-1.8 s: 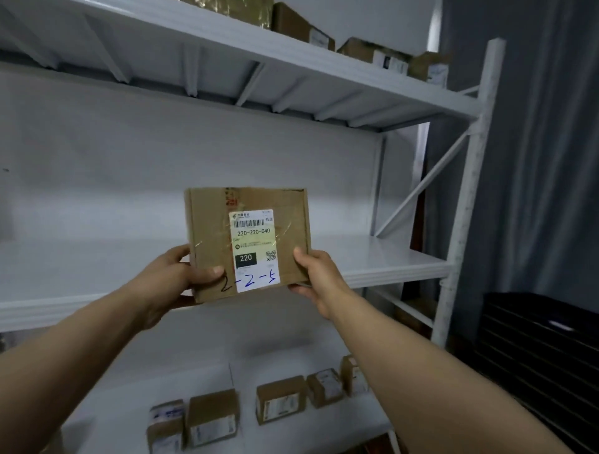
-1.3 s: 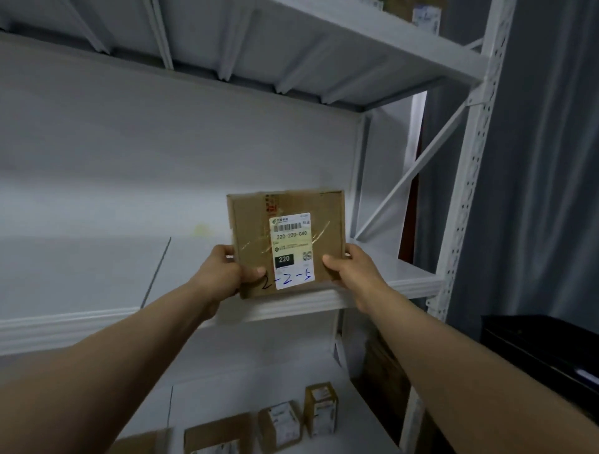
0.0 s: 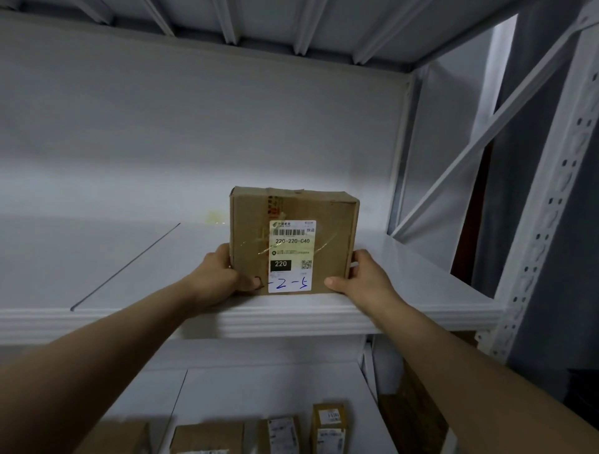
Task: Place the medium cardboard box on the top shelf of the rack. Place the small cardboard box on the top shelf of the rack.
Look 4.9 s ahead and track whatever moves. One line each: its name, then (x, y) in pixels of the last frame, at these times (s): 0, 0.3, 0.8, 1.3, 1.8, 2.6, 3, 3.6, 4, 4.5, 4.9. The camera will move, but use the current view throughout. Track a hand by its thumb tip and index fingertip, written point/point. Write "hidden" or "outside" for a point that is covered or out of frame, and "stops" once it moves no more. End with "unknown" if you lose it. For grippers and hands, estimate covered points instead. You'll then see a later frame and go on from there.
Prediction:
square cardboard box marked 2-2-5: (293, 242) (288, 233) (283, 226) stops
left hand: (258, 287)/(251, 256) (251, 276)/(255, 261) (248, 267)/(234, 251) (140, 301)/(152, 295) outside outside outside outside outside outside unknown
right hand: (325, 279)/(341, 260) (317, 269)/(333, 258) (308, 263)/(335, 250) (184, 293)/(197, 298) outside outside outside outside outside outside outside

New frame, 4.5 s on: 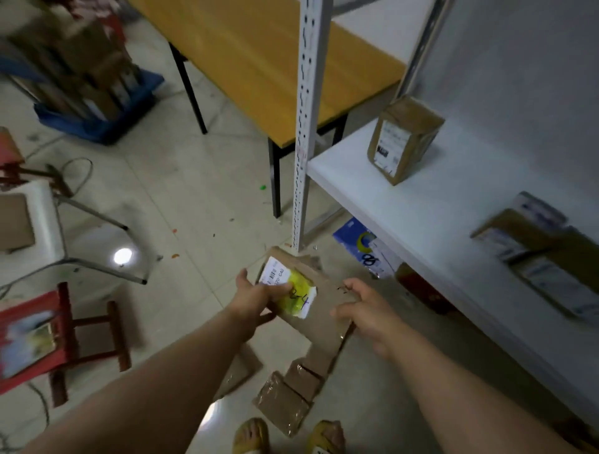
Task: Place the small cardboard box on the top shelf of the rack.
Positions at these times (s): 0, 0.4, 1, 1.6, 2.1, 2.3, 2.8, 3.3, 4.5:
flat cardboard box marked 2-2-4: (307, 299) (390, 187) hidden hidden hidden hidden hidden hidden hidden
left hand: (292, 294)/(259, 272) (343, 188)/(325, 187) unknown
right hand: (335, 318)/(331, 293) (463, 204)/(490, 127) unknown

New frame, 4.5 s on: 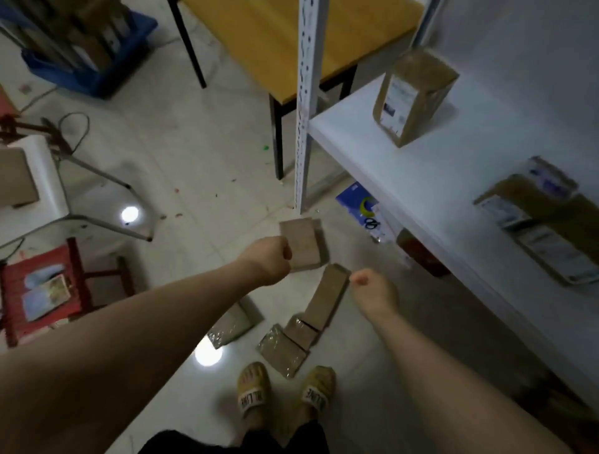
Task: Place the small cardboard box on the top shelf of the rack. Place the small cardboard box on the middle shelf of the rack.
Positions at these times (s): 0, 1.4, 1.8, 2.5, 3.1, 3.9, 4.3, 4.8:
small cardboard box marked 2-2-3: (300, 331) (314, 290) (327, 195) hidden hidden hidden hidden hidden
left hand: (283, 261)/(288, 257) (306, 266)/(302, 284) (353, 166)/(348, 123) unknown
right hand: (354, 286)/(347, 286) (330, 288)/(330, 287) (363, 221)/(369, 163) unknown

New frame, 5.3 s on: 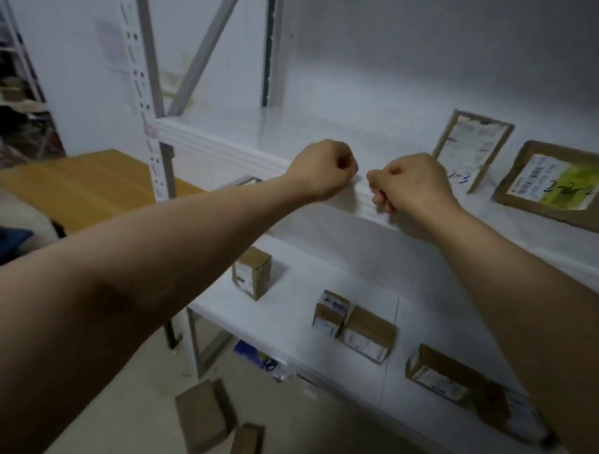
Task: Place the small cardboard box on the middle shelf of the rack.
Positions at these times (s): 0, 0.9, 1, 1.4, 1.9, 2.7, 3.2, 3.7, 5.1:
yellow-taped cardboard box marked 2-3-2: outside outside outside outside outside (153, 343) (165, 226) (252, 142) (281, 335)
left hand: (349, 167)/(352, 171) outside outside outside outside (99, 349)/(132, 307) (121, 191)/(88, 140) (203, 199)/(214, 165) (257, 341)/(255, 328)
right hand: (373, 175)/(374, 193) outside outside outside outside (190, 302)/(209, 270) (193, 192)/(225, 181) (307, 161)/(327, 152) (297, 350)/(312, 339)

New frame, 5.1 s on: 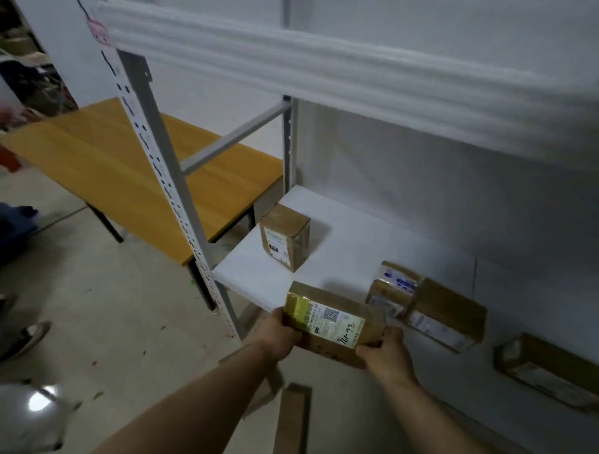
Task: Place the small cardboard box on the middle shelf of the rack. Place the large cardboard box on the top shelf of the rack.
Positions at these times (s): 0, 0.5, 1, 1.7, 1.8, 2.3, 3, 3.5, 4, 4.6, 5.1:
yellow-taped cardboard box marked 2-3-2: (332, 325) (330, 309) (328, 298) (330, 284) (332, 280) (339, 267) stops
large taped cardboard box marked 2-2-1: outside outside outside outside outside outside outside outside outside (129, 444) outside
left hand: (302, 336)/(298, 316) (305, 311)/(293, 292) (292, 325)/(287, 299) (304, 322)/(308, 291) (307, 318)/(310, 288) (314, 305)/(313, 277) (245, 398)/(253, 372) outside outside outside outside
right hand: (357, 347)/(376, 332) (341, 332)/(361, 321) (339, 344)/(345, 341) (325, 318)/(327, 306) (328, 314)/(329, 303) (333, 296)/(333, 286) (256, 380)/(252, 372) outside outside (172, 450)/(185, 411) (38, 343)/(45, 359)

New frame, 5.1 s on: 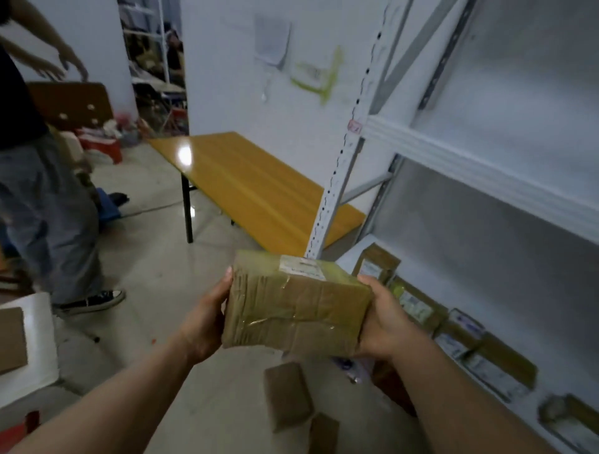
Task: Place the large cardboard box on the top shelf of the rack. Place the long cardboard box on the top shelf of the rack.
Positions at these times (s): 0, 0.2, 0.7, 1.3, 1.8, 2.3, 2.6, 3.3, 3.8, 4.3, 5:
large taped cardboard box marked 2-2-1: (296, 303) (325, 244) (364, 121) (444, 235) outside outside (557, 43) (483, 89) (482, 90) (481, 91) (483, 80)
left hand: (233, 264)/(260, 281) (233, 206)/(270, 240) (276, 79)/(310, 51) (469, 90)/(574, 57) (549, 87)/(515, 125) (532, 33)/(530, 25) (484, 54)/(478, 34) (435, 107)/(424, 100) (434, 110)/(420, 105) (429, 112)/(418, 108) (459, 105)/(458, 96)
right hand: (350, 276)/(324, 289) (394, 239)/(370, 226) (588, 20)/(534, 37) outside/(528, 85) outside outside (576, 99)/outside (508, 131)/(531, 126) (510, 130)/(525, 132) (507, 131)/(523, 134) (521, 138)/(529, 136)

